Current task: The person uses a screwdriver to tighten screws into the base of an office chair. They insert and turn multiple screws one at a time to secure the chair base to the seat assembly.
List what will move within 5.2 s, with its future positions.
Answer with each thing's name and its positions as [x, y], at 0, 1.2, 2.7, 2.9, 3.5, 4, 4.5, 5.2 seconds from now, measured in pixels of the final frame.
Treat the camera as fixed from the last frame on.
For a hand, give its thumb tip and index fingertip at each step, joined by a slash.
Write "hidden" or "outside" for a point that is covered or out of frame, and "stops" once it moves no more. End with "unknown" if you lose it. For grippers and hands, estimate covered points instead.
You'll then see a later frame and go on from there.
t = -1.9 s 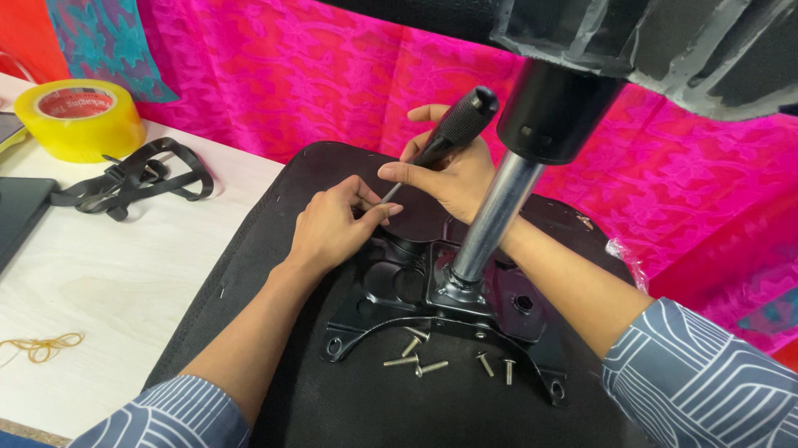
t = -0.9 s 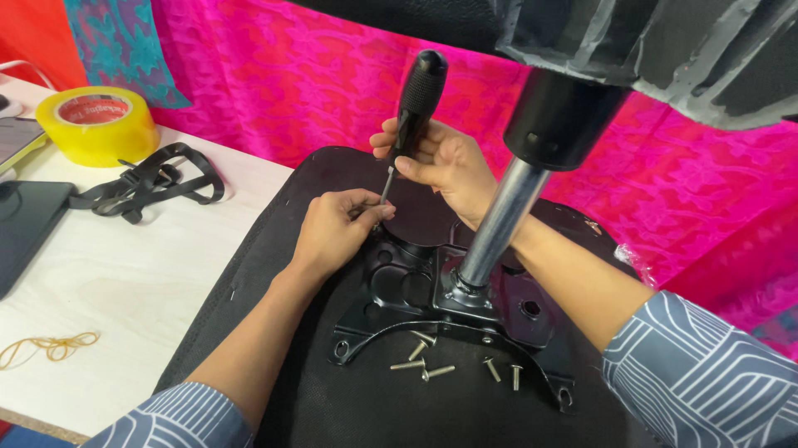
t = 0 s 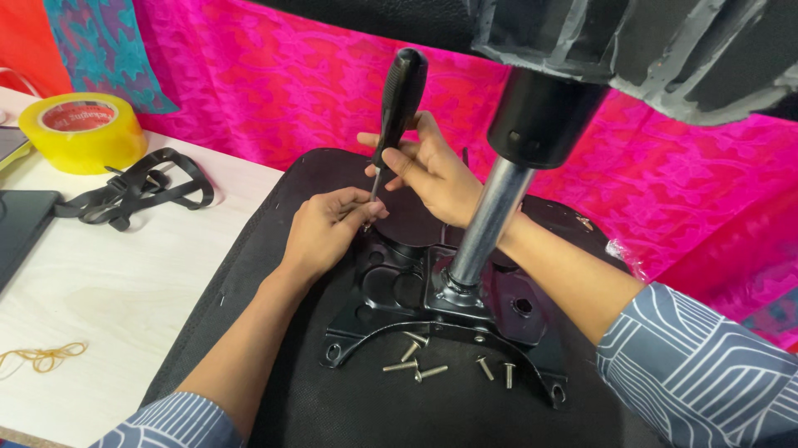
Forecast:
right hand: [389, 153]/[389, 123] [382, 153]/[381, 124] [389, 153]/[398, 125] [395, 148]/[396, 118] [396, 152]/[404, 124] [391, 147]/[399, 132] [387, 141]/[384, 122] [367, 169]/[369, 148]

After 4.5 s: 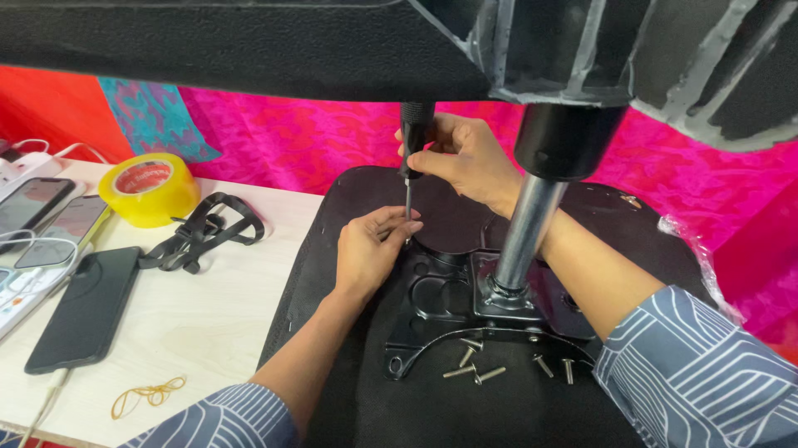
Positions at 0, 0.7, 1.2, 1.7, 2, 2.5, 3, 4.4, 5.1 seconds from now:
black-handled screwdriver: [413, 142] [397, 144] [402, 142] [400, 142] [412, 145] [417, 145] [409, 149] [428, 153] [401, 148]
left hand: [415, 225]/[413, 216] [409, 221]/[414, 217] [405, 213]/[417, 219] [412, 216]/[418, 212] [413, 220]/[420, 219] [399, 242]/[422, 208] [407, 237]/[411, 212] [418, 227]/[411, 222] [412, 220]/[420, 221]
right hand: [409, 157]/[403, 138] [394, 188]/[392, 167] [400, 173]/[394, 147] [399, 173]/[393, 148] [398, 179]/[408, 159] [413, 163]/[405, 146] [398, 188]/[405, 159] [407, 191]/[413, 172] [406, 193]/[393, 164]

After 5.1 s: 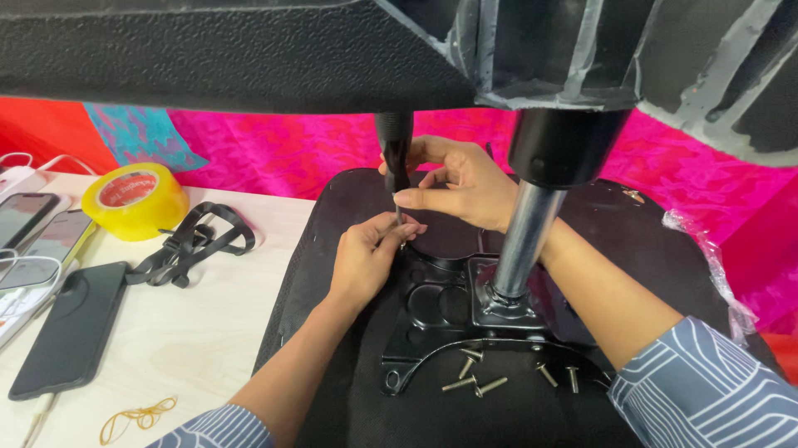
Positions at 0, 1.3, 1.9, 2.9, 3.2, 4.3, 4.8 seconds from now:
black-handled screwdriver: [395, 152] [407, 149] [411, 146] [398, 147] [414, 147] [435, 156] [423, 160]
left hand: [410, 226]/[418, 227] [412, 229]/[415, 213] [413, 234]/[408, 229] [412, 247]/[399, 217] [407, 243]/[409, 225] [414, 234]/[421, 228] [411, 235]/[416, 227]
right hand: [402, 200]/[387, 169] [408, 169]/[401, 129] [403, 188]/[411, 149] [400, 167]/[389, 143] [390, 164]/[384, 152] [402, 201]/[400, 152] [407, 206]/[403, 155]

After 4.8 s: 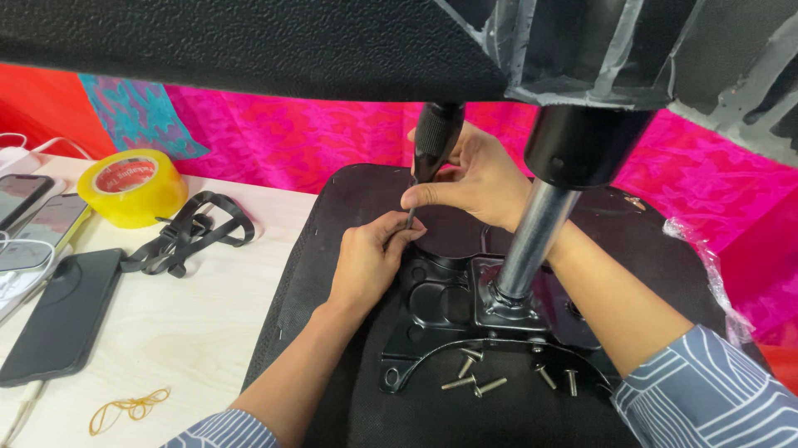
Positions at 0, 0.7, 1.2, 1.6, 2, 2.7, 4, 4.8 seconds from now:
black-handled screwdriver: [429, 154] [428, 144] [403, 145] [427, 142] [421, 145] [424, 145] [411, 138] [422, 137]
left hand: [412, 230]/[418, 223] [407, 227]/[410, 216] [405, 240]/[411, 216] [407, 239]/[402, 221] [410, 240]/[410, 214] [416, 239]/[407, 221] [411, 244]/[405, 226] [403, 241]/[399, 223]
right hand: [411, 201]/[409, 150] [410, 193]/[398, 177] [403, 191]/[388, 171] [408, 174]/[398, 169] [408, 193]/[404, 154] [410, 188]/[402, 148] [404, 180]/[396, 160] [410, 168]/[404, 145]

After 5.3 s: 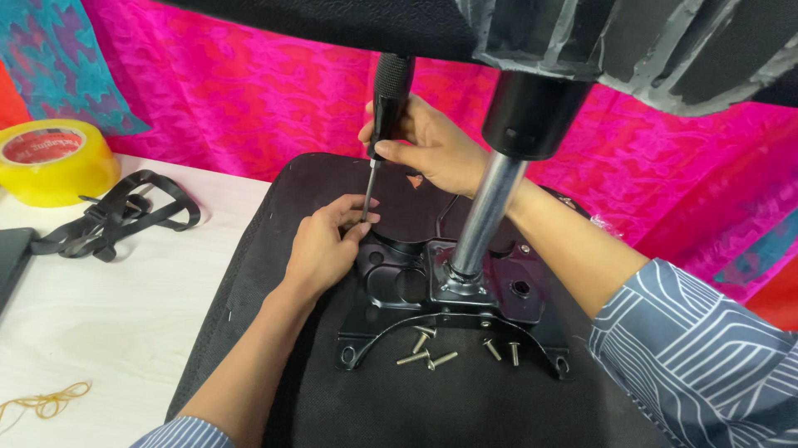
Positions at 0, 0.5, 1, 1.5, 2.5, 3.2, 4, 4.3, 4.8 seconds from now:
black-handled screwdriver: [384, 122] [376, 131] [385, 125] [373, 128] [366, 123] [374, 126] [382, 132] [371, 138] [383, 123]
left hand: [367, 226]/[372, 204] [368, 227]/[352, 197] [368, 228]/[366, 204] [367, 228]/[357, 208] [373, 228]/[355, 211] [370, 224]/[361, 211] [365, 228]/[360, 212] [374, 226]/[353, 208] [366, 223]/[369, 205]
right hand: [374, 152]/[367, 110] [368, 165]/[366, 131] [370, 153]/[355, 121] [362, 163]/[355, 145] [364, 147]/[350, 127] [364, 165]/[358, 127] [359, 168]/[362, 158] [364, 173]/[361, 145] [371, 149]/[359, 129]

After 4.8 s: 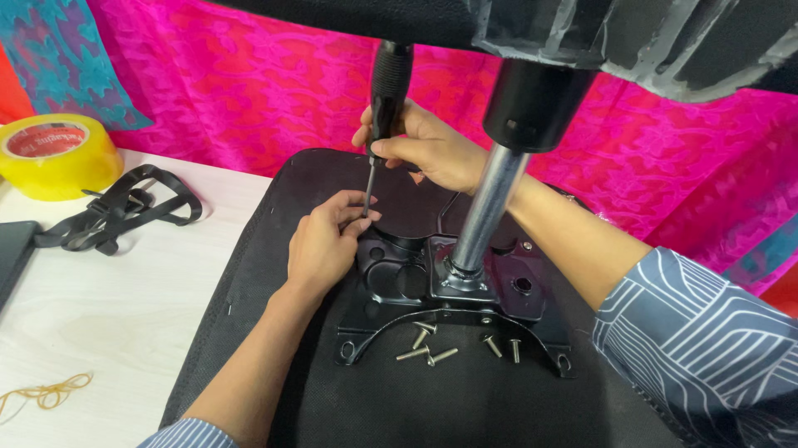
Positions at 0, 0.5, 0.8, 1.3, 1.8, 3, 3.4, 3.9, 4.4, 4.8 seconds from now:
black-handled screwdriver: [383, 119] [370, 134] [380, 122] [373, 124] [374, 118] [358, 119] [359, 126] [363, 125] [371, 120] [378, 133]
left hand: [365, 221]/[368, 203] [372, 224]/[351, 199] [374, 224]/[349, 203] [369, 222]/[359, 208] [367, 223]/[364, 204] [366, 223]/[359, 208] [367, 224]/[370, 201] [374, 227]/[350, 212] [372, 221]/[359, 215] [368, 220]/[359, 201]
right hand: [370, 146]/[358, 126] [366, 173]/[361, 127] [361, 155]/[356, 130] [365, 162]/[363, 128] [351, 150]/[355, 132] [353, 143]/[341, 128] [351, 168]/[351, 138] [353, 169]/[352, 140] [364, 155]/[353, 134] [368, 173]/[363, 144]

